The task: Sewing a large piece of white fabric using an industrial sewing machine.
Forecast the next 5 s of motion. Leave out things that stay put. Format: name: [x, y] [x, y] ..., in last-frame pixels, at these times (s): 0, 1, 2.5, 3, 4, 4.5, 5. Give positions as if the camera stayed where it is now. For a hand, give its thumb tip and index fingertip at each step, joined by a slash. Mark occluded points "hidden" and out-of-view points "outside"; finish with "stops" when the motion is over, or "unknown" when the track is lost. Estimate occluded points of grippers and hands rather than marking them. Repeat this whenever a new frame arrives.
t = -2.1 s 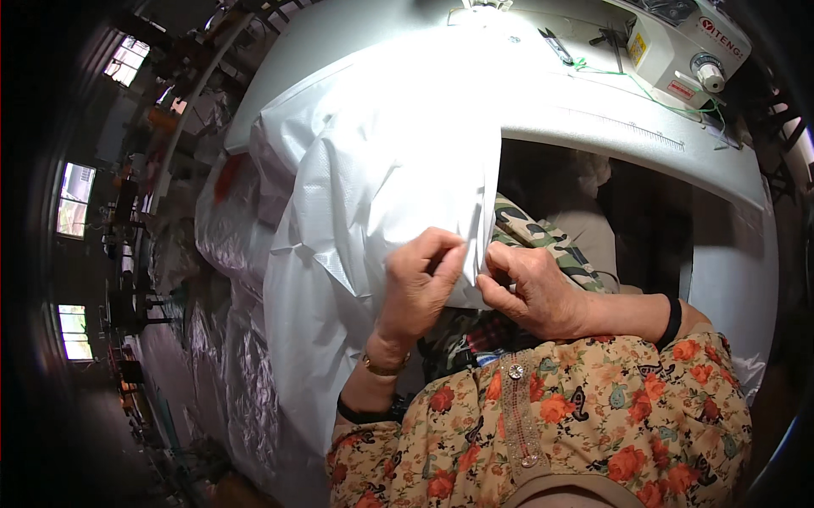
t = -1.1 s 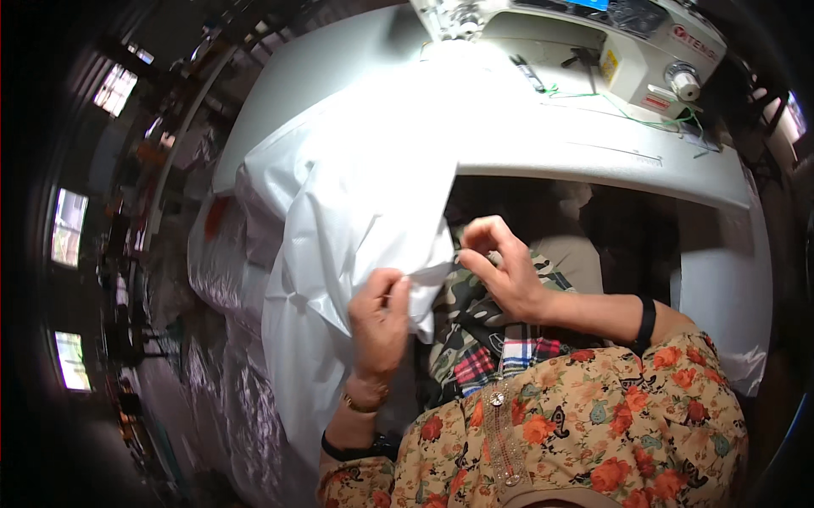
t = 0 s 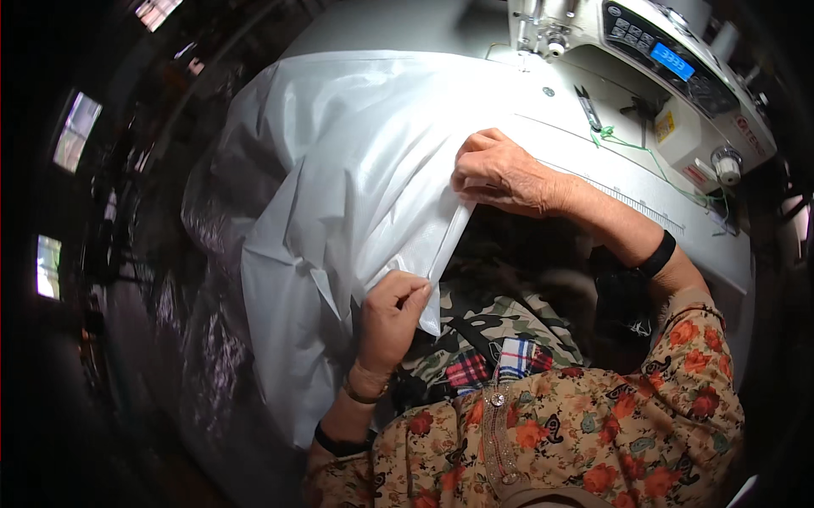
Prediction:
large white fabric sack: [350, 203] [342, 207] [358, 193] [375, 169] [366, 128] [364, 175] [233, 153]
left hand: [425, 290]/[425, 286] [423, 271]/[419, 270] [438, 287]/[447, 277] [457, 276]/[450, 285] [504, 128]/[498, 127] [371, 367]/[364, 359] [103, 237]/[104, 229]
right hand: [466, 199]/[466, 187] [461, 228]/[469, 207] [500, 124]/[513, 100] [507, 140]/[517, 115] [516, 119]/[505, 101] [521, 115]/[511, 100] [505, 159]/[507, 117]

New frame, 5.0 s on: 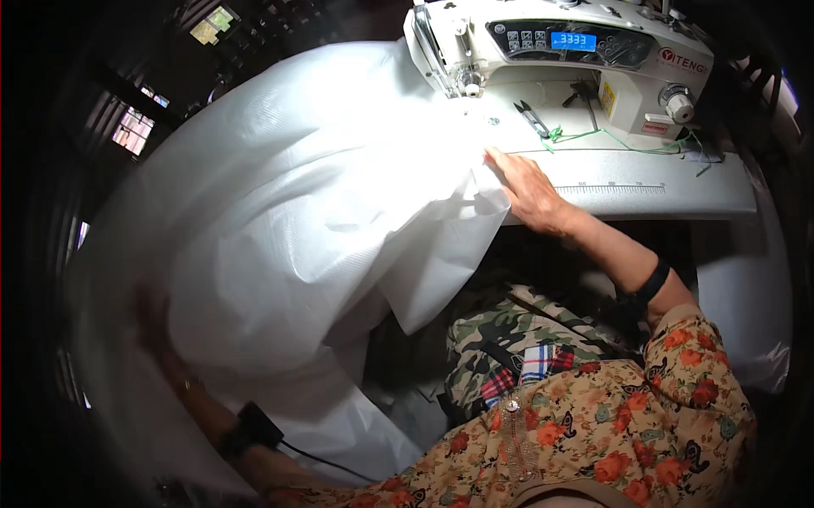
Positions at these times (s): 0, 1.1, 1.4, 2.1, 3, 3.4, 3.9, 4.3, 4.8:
large white fabric sack: [293, 241] [377, 177] [412, 161] [400, 176] [408, 182] [409, 181] [406, 180] [405, 182] [397, 187]
left hand: [202, 319]/[200, 312] [385, 186]/[376, 171] [384, 184]/[379, 171] [384, 185]/[378, 173] [374, 180]/[371, 181] [371, 184]/[369, 183] [367, 184]/[366, 185] [363, 184]/[363, 186] [359, 187]/[361, 190]
right hand: [504, 183]/[494, 144] [481, 212]/[485, 206] [482, 247]/[485, 240] [580, 279]/[568, 274] [683, 177]/[678, 175] [682, 180]/[677, 178] [681, 182]/[677, 180] [679, 181]/[676, 177] [674, 184]/[673, 182]

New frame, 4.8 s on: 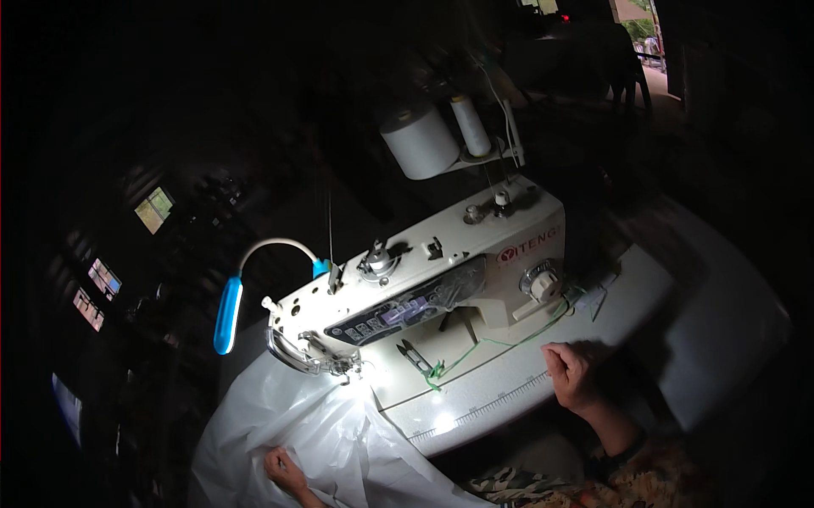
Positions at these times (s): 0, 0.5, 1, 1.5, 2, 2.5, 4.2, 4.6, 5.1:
large white fabric sack: [312, 444] [312, 444] [309, 434] [305, 484] [326, 506] [321, 499] outside outside outside
left hand: [278, 451]/[281, 453] [277, 450]/[280, 451] [283, 447]/[285, 448] [353, 502]/[348, 494] outside outside outside outside outside
right hand: [547, 354]/[546, 351] [542, 353]/[542, 348] [544, 350]/[544, 348] [553, 355]/[548, 354] outside outside/[392, 504] outside outside outside

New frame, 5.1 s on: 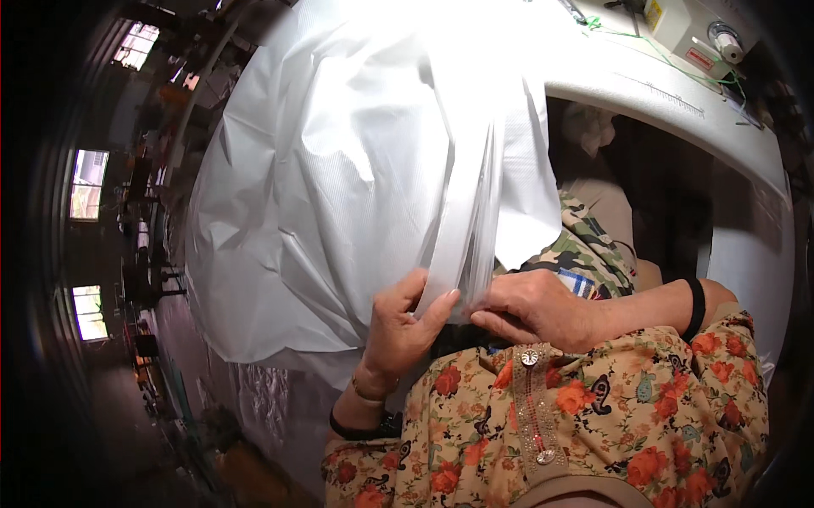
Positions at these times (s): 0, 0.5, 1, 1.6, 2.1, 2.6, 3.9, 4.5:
large white fabric sack: [362, 178] [365, 179] [364, 174] [363, 186] [373, 166] [366, 181] [343, 200] [346, 202]
left hand: [449, 293]/[436, 300] [471, 285]/[468, 284] [470, 260]/[474, 277] [435, 266]/[445, 266] [404, 265]/[408, 263] [413, 259]/[414, 257] [417, 244]/[417, 250] [419, 271]/[418, 277]
right hand: [475, 323]/[486, 314] [473, 322]/[491, 309] [476, 324]/[483, 308] [462, 266]/[472, 283] [438, 258]/[440, 255] [545, 227]/[552, 225] [420, 309]/[438, 306] [420, 353]/[427, 345]

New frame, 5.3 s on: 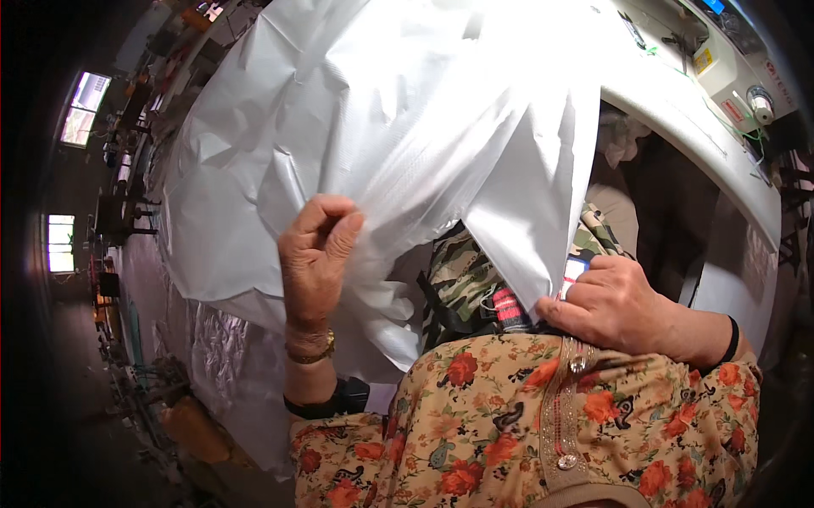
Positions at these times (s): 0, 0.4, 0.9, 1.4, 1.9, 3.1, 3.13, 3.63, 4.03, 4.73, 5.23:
large white fabric sack: [369, 159] [366, 151] [358, 152] [365, 150] [363, 136] [349, 140] [348, 143] [337, 160] [331, 167] [344, 144] [343, 131]
left hand: [361, 217]/[359, 217] [469, 274]/[466, 267] [463, 277]/[471, 272] [476, 247]/[470, 277] [427, 252]/[414, 265] [445, 269]/[438, 274] [447, 270]/[439, 278] [436, 270]/[437, 282] [442, 281]/[428, 260] [437, 283]/[432, 265] [429, 273]/[429, 243]
right hand: [557, 309]/[554, 297] [513, 310]/[518, 297] [489, 309]/[489, 289] [472, 319]/[478, 302] [482, 312]/[482, 286] [476, 220]/[479, 207] [475, 222]/[477, 210] [473, 260]/[459, 250] [460, 272]/[458, 259] [444, 255]/[459, 236] [438, 237]/[456, 218]

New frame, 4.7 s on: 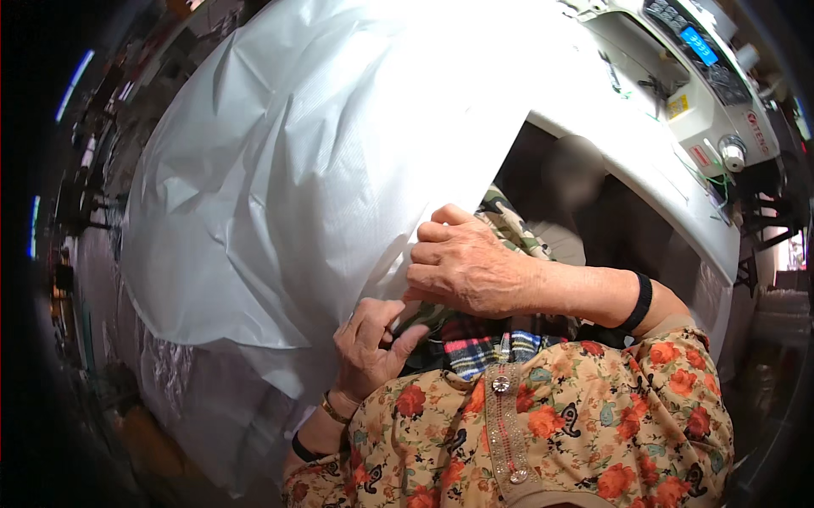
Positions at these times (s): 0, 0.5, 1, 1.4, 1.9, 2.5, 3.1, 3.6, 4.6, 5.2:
large white fabric sack: [318, 178] [320, 167] [325, 143] [331, 118] [344, 102] [363, 98] [374, 79] [386, 67] [373, 63] [378, 75]
left hand: [403, 323]/[401, 307] [395, 313]/[399, 287] [398, 303]/[402, 295] [388, 297]/[387, 287] [374, 309]/[373, 297] [369, 324]/[374, 318] [406, 331]/[413, 316] [417, 284]/[405, 288] [459, 268]/[467, 258] [453, 265]/[449, 267]
right hand: [412, 298]/[428, 281] [409, 283]/[427, 264] [439, 253]/[463, 227] [481, 175]/[502, 151] [494, 151]/[507, 132] [513, 111]/[526, 87] [516, 84]/[539, 61] [516, 73]/[537, 55] [385, 181]/[380, 168] [534, 97]/[537, 91]

